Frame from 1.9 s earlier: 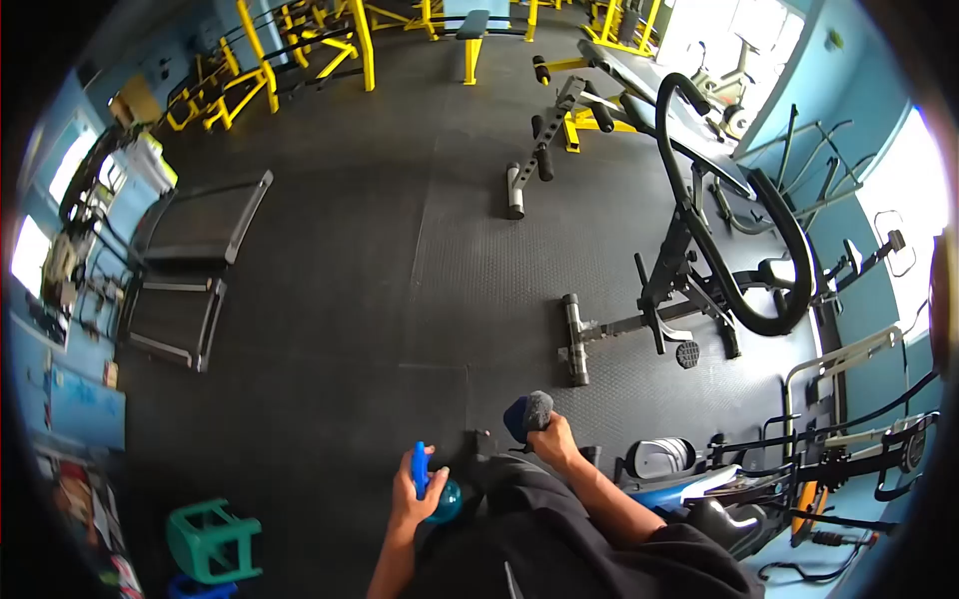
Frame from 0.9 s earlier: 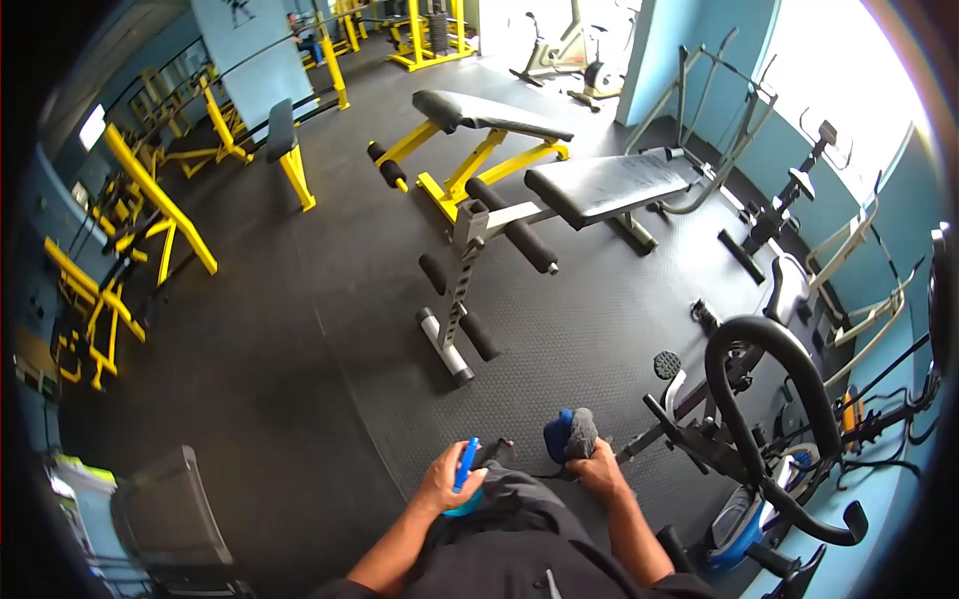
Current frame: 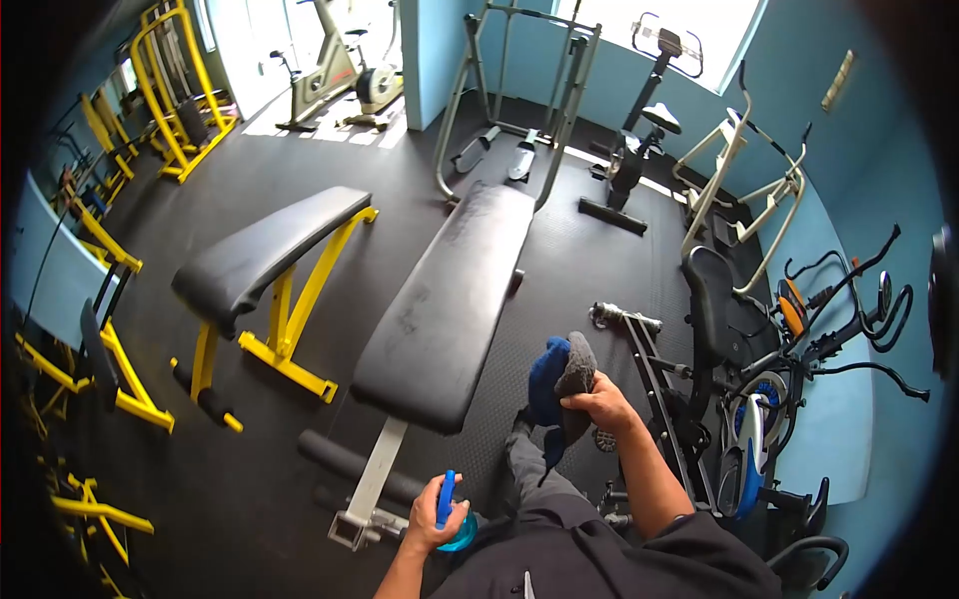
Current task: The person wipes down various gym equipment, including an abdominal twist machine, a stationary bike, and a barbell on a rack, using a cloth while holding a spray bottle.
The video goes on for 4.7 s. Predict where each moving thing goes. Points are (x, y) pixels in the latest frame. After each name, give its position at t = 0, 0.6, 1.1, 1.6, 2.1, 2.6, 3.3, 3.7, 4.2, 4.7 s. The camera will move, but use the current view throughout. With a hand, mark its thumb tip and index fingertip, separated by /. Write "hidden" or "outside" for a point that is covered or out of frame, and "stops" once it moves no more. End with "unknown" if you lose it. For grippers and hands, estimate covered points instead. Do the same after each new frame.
blue spray bottle: (453, 518) (589, 258) (632, 159) (700, 170) (767, 207) (811, 227) (816, 244) (816, 252) (788, 278) (772, 295)
blue and grey cloth: (560, 383) (635, 180) (712, 180) (747, 193) (858, 213) (863, 275) (830, 300) (841, 286) (796, 352) (759, 363)
left hand: (466, 506)/(454, 479) (596, 254)/(588, 237) (636, 163)/(642, 157) (703, 172)/(708, 174) (769, 210)/(776, 216) (811, 229)/(818, 236) (815, 246)/(822, 254) (815, 254)/(821, 261) (790, 278)/(792, 290) (772, 297)/(773, 306)
right hand: (565, 405)/(561, 383) (635, 202)/(631, 192) (708, 179)/(705, 181) (745, 189)/(741, 192) (852, 210)/(856, 216) (865, 271)/(869, 281) (832, 301)/(834, 302) (843, 290)/(846, 292) (800, 349)/(797, 355) (754, 358)/(755, 358)

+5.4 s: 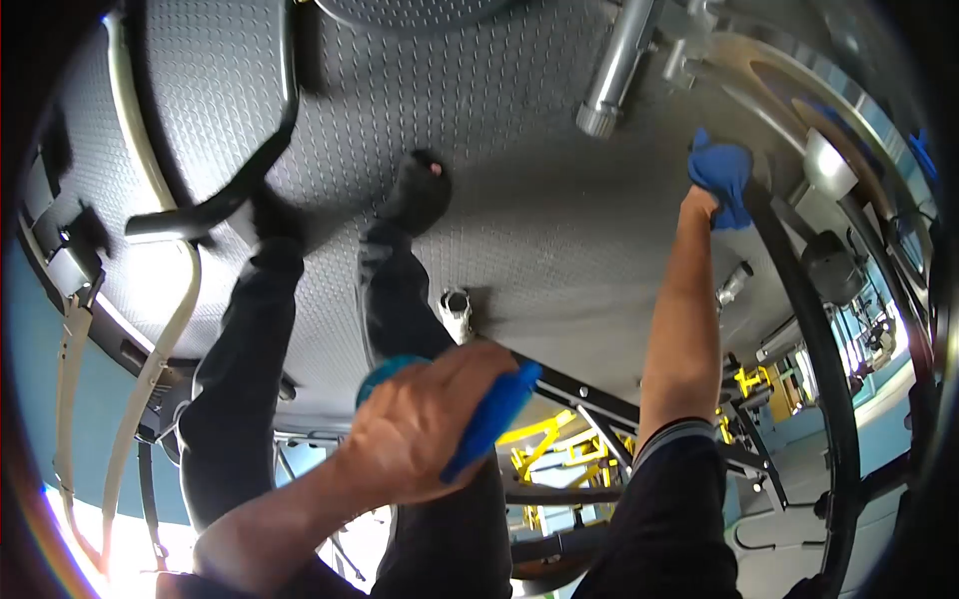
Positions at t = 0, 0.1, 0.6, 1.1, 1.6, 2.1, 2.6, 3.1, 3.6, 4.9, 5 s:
blue spray bottle: (454, 409) (444, 421) (280, 588) outside hidden (138, 571) (247, 593) (334, 356) (279, 379) (212, 297) (201, 284)
blue and grey cloth: (721, 177) (718, 179) (359, 326) hidden hidden hidden outside outside outside outside (368, 44)
round black twist disc: (412, 9) (412, 9) (412, 9) (412, 9) (412, 9) (412, 9) (412, 9) (412, 9) outside outside outside
left hand: (479, 436)/(510, 361) (468, 441)/(496, 375) (308, 598)/(281, 573) unknown
right hand: (690, 177)/(703, 177) (703, 180)/(709, 174) (387, 370)/(416, 323) unknown

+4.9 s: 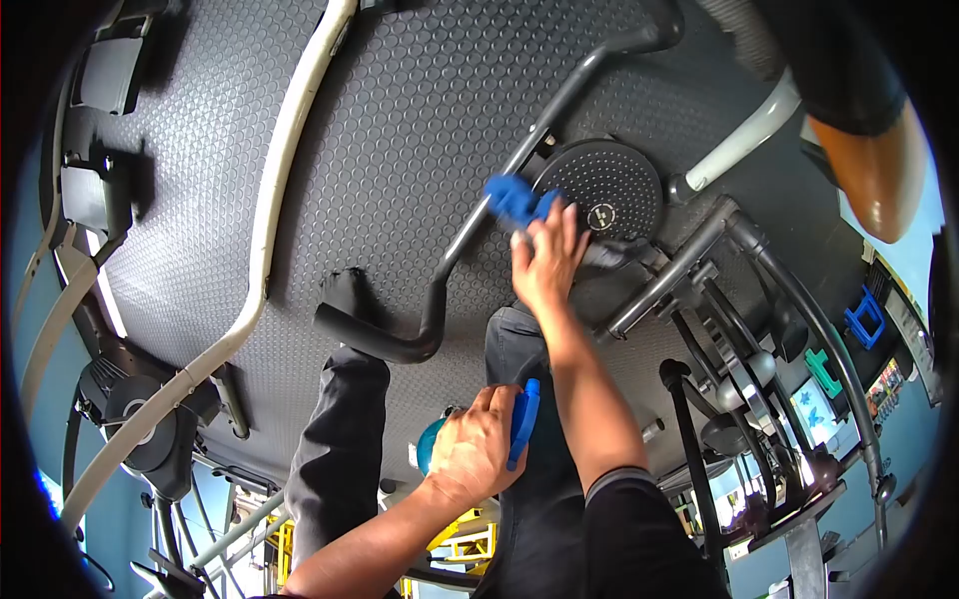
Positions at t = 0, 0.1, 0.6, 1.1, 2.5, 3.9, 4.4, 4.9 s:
blue spray bottle: (482, 436) (483, 429) (487, 439) (475, 443) (441, 447) (449, 454) stops
blue and grey cloth: (536, 213) (536, 266) (565, 236) (551, 197) (523, 255) (575, 167) (527, 232) (532, 195)
round black twist disc: (599, 202) (596, 203) (598, 207) (600, 207) (587, 208) (583, 213) (592, 205) (590, 208)
left hand: (516, 441)/(508, 391) (515, 436)/(506, 384) (520, 447)/(515, 396) (513, 455)/(509, 403) (478, 455)/(468, 404) (483, 464)/(478, 416) (494, 466)/(485, 416) (492, 464)/(484, 415)
right hand: (517, 239)/(530, 224) (523, 291)/(532, 283) (538, 253)/(573, 239) (513, 200)/(530, 164) (538, 263)/(538, 235) (587, 169)/(579, 138) (548, 248)/(519, 225) (558, 191)/(530, 175)

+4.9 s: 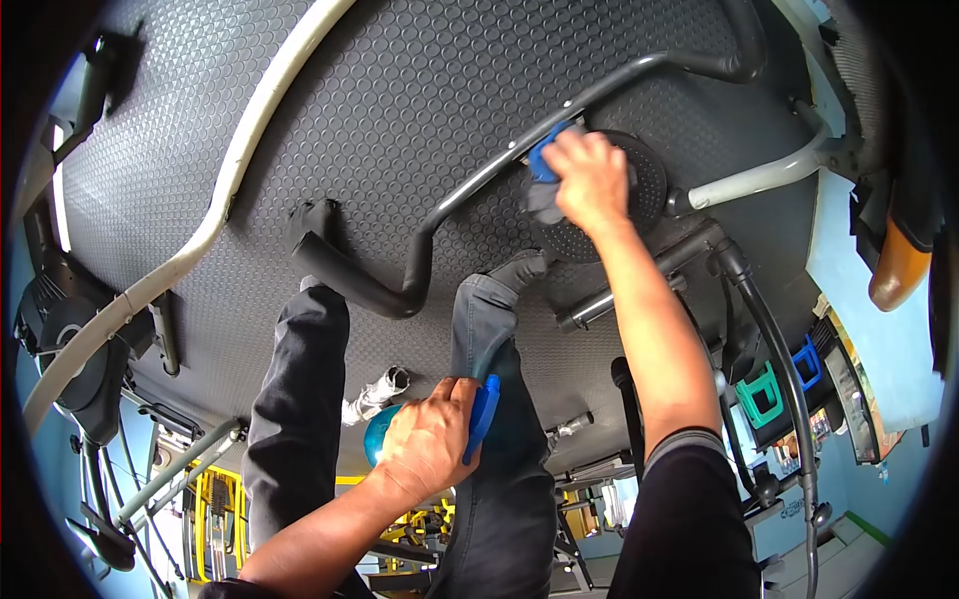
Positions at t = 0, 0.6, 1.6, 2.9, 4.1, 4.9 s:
blue spray bottle: (432, 428) (431, 429) (422, 435) (413, 431) (386, 429) (341, 424)
blue and grey cloth: (550, 169) (528, 201) (555, 176) (639, 62) (661, 93) (356, 288)
left hand: (470, 441)/(468, 388) (468, 443)/(466, 392) (462, 448)/(464, 398) (453, 448)/(453, 392) (433, 443)/(419, 348) (364, 399)/(329, 327)
right hand: (578, 172)/(554, 149) (530, 209)/(525, 204) (577, 182)/(563, 165) (654, 69)/(677, 89) (718, 92)/(717, 57) (335, 272)/(355, 271)

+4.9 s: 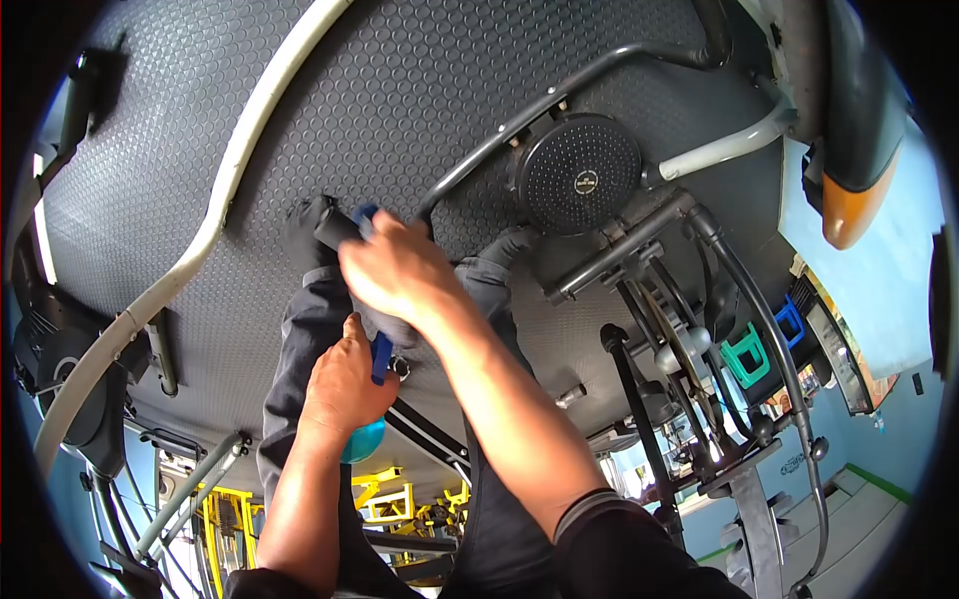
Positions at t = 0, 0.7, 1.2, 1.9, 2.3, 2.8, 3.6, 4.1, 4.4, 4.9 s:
blue spray bottle: (367, 404) (352, 433) (347, 422) (357, 419) (370, 458) outside hidden hidden hidden hidden
blue and grey cloth: (378, 270) (284, 179) (418, 259) (468, 157) (470, 330) (415, 572) hidden hidden hidden hidden
left hand: (387, 378)/(345, 314) (416, 396)/(410, 375) (387, 411)/(369, 377) (402, 423)/(384, 381) (412, 455)/(402, 385) outside/(347, 578) unknown
right hand: (359, 256)/(373, 256) (279, 229)/(304, 191) (430, 287)/(431, 242) (466, 196)/(470, 160) (489, 366)/(480, 330) outside/(452, 573) unknown

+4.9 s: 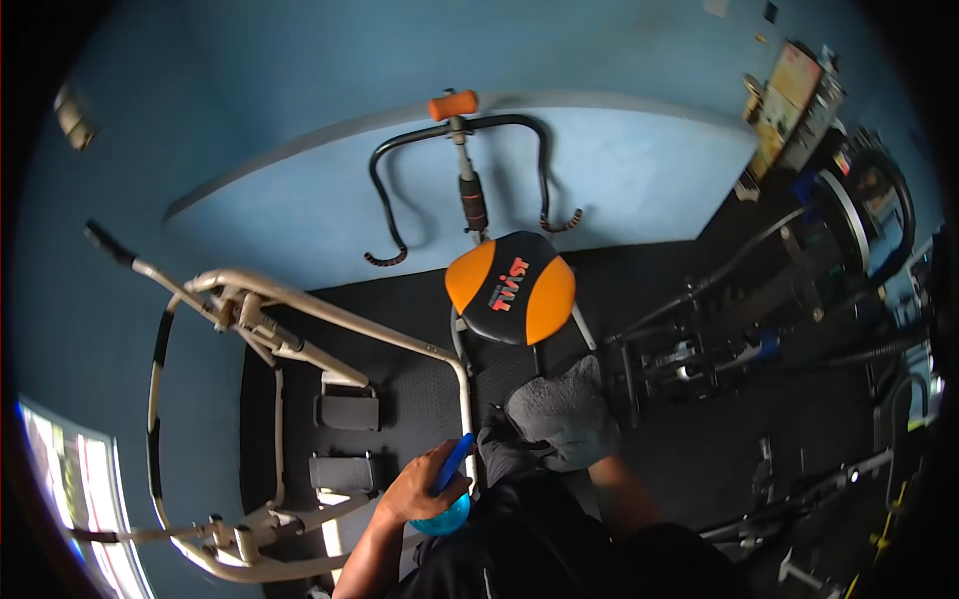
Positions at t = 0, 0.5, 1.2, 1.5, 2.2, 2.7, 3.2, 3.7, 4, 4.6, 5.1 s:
blue spray bottle: (445, 491) (448, 339) (461, 308) (440, 294) (442, 282) (480, 291) (499, 292) (487, 281) (479, 290) (462, 284) (428, 295)
blue and grey cloth: (560, 416) (553, 330) (539, 384) (507, 383) (546, 350) (558, 322) (555, 285) (548, 285) (524, 239) (501, 254) (479, 266)
orange and black twist machine seat: (509, 288) (509, 288) (509, 288) (509, 288) (509, 288) (522, 283) (522, 259) (515, 259) (513, 265) (512, 274) (510, 281)
left hand: (466, 487)/(469, 449) (461, 341)/(472, 310) (479, 309)/(483, 304) (456, 295)/(464, 290) (455, 282)/(461, 275) (487, 291)/(488, 286) (507, 294)/(511, 290) (493, 282)/(493, 279) (485, 290)/(485, 288) (468, 284)/(468, 281) (434, 295)/(436, 291)
right hand: (538, 421)/(545, 411) (528, 319)/(535, 308) (548, 380)/(538, 374) (522, 381)/(516, 375) (555, 351)/(552, 348) (551, 318)/(567, 326) (550, 282)/(571, 280) (536, 283)/(555, 275) (508, 234)/(517, 227) (480, 259)/(487, 247) (450, 267)/(459, 254)

